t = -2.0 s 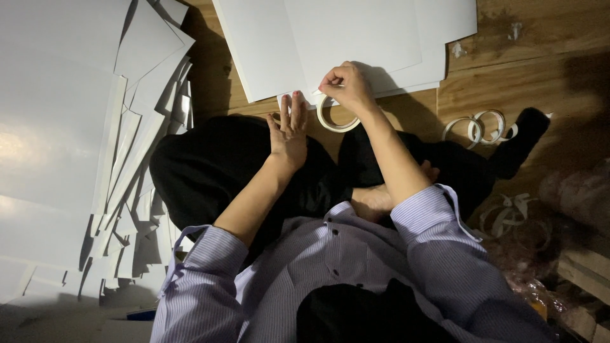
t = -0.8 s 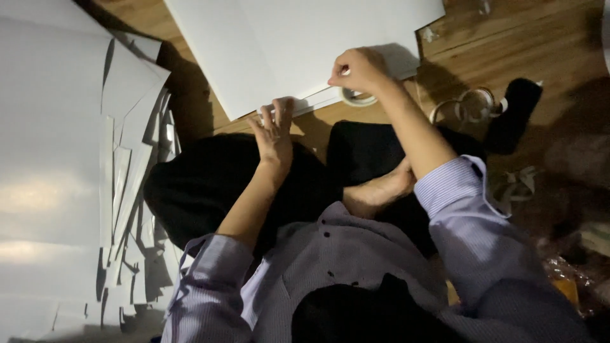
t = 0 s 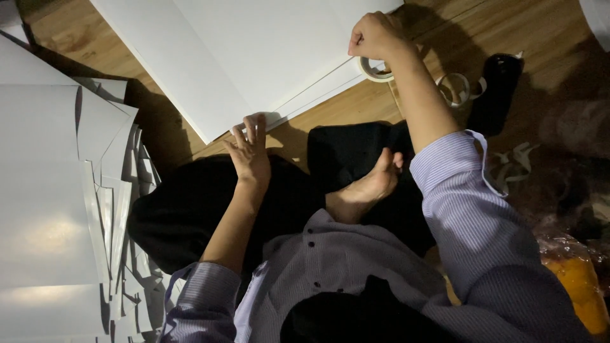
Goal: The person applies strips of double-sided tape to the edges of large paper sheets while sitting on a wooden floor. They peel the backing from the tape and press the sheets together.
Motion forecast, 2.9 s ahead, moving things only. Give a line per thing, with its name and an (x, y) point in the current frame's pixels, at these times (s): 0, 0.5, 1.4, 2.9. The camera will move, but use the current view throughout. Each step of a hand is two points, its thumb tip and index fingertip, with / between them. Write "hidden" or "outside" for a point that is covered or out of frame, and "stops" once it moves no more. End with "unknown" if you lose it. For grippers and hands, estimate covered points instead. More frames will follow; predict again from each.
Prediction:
roll of white double-sided tape: (378, 65) (382, 53) (382, 62) (369, 89)
left hand: (260, 156)/(261, 116) (257, 153)/(261, 116) (258, 155)/(260, 115) (340, 104)/(342, 71)
right hand: (351, 52)/(351, 52) (357, 43)/(358, 46) (355, 46)/(359, 47) (347, 67)/(346, 70)

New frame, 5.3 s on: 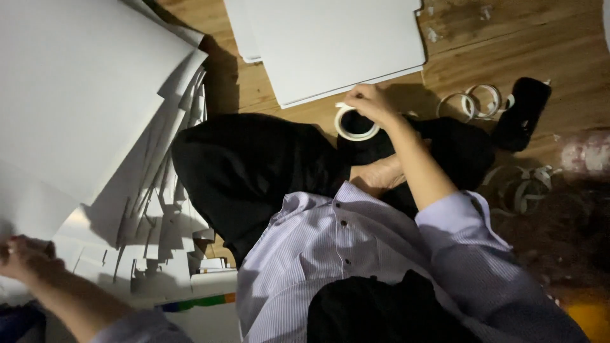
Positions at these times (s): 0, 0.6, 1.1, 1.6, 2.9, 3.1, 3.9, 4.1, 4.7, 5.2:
roll of white double-sided tape: (356, 121) (308, 120) (302, 118) (301, 117) (299, 118) (300, 117) (362, 89) (364, 95) (364, 100) (363, 101)
left hand: (19, 240)/(17, 244) (250, 129)/(249, 129) (289, 134)/(287, 132) (276, 124)/(278, 126) (279, 101)/(272, 103) stops
right hand: (347, 100)/(347, 104) (288, 100)/(290, 99) (283, 97)/(285, 97) (281, 96)/(284, 98) (286, 97)/(284, 97) (287, 97)/(285, 94) (338, 78)/(344, 78) (344, 78)/(347, 77) stops

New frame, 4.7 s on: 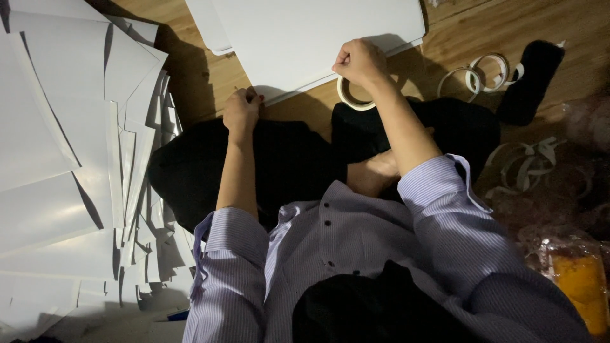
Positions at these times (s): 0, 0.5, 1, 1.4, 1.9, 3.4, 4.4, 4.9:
roll of white double-sided tape: (358, 90) (357, 91) (356, 89) (355, 91) (373, 85) (451, 48) (465, 54) (441, 54)
left hand: (259, 96)/(254, 100) (260, 96)/(254, 100) (266, 95)/(266, 62) (303, 127)/(264, 99) (345, 110)/(336, 63) (346, 111)/(342, 65) (355, 87)/(320, 54) (413, 63)/(422, 25)
right hand: (334, 67)/(337, 68) (335, 68)/(338, 67) (334, 65)/(338, 65) (333, 66)/(338, 66) (348, 64)/(358, 39) (435, 27)/(431, 32) (425, 27)/(426, 30) (425, 24)/(425, 25)

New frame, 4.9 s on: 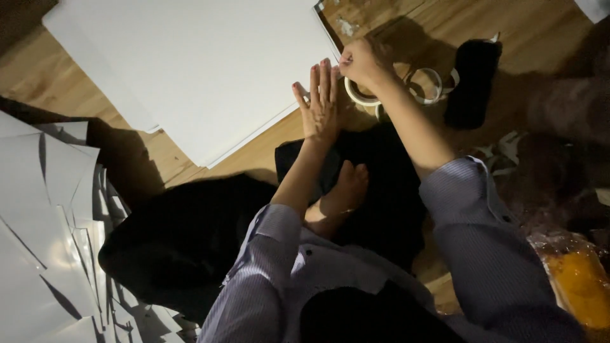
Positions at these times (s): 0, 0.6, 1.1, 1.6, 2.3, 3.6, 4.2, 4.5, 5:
roll of white double-sided tape: (364, 88) (391, 33) (405, 186) (393, 211) (378, 185) (391, 196) (363, 187) (296, 170) (244, 156)
large white paper sheet: (210, 62) (210, 62) (210, 62) (210, 62) (216, 36) (206, 92) (187, 112) (207, 122) (190, 125)
left hand: (340, 101)/(334, 67) (354, 101)/(340, 68) (279, 119)/(277, 94) (312, 104)/(299, 68) (324, 93)/(311, 72) (232, 163)/(203, 154) (185, 152)/(148, 152) (166, 153)/(145, 142) (169, 170)/(128, 156)
right hand: (340, 63)/(341, 64) (364, 48)/(348, 36) (433, 131)/(394, 127) (411, 147)/(360, 150) (373, 139)/(343, 132) (413, 141)/(372, 135) (379, 140)/(337, 147) (282, 137)/(284, 142) (217, 147)/(219, 149)

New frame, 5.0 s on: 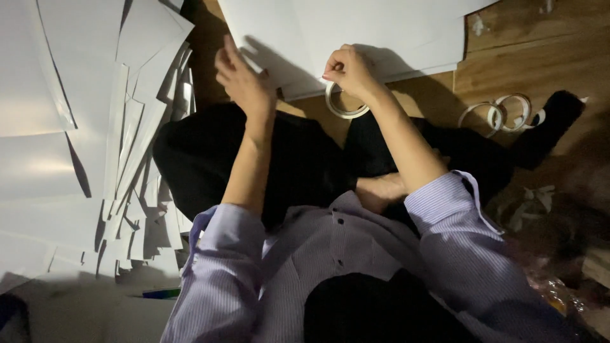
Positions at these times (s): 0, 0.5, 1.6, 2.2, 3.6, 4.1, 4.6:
roll of white double-sided tape: (347, 97) (348, 97) (349, 96) (361, 95) hidden (456, 58) (461, 57)
left hand: (257, 78)/(230, 42) (294, 116)/(304, 87) (305, 115)/(318, 78) (306, 114)/(315, 78) (298, 110)/(313, 79) (296, 113)/(314, 77) (294, 105)/(314, 76)

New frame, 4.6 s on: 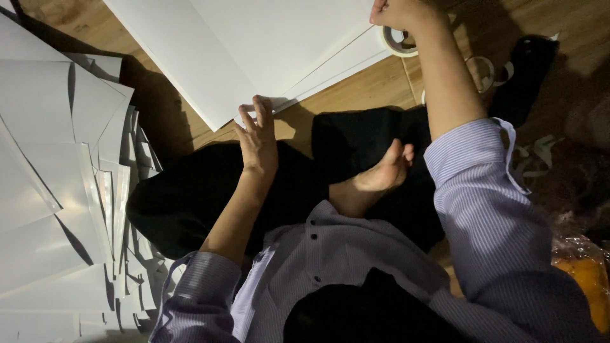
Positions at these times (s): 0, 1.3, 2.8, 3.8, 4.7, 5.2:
roll of white double-sided tape: (400, 37) (395, 40) (379, 77) (389, 67) (388, 119) (486, 317)
left hand: (254, 130)/(262, 99) (261, 136)/(264, 99) (331, 108)/(332, 61) (344, 83)/(356, 50) (302, 107)/(297, 89) outside
right hand: (377, 19)/(381, 22) (372, 19)/(374, 20) (354, 52)/(367, 53) (359, 50)/(360, 49) (382, 70)/(400, 33) outside/(593, 333)

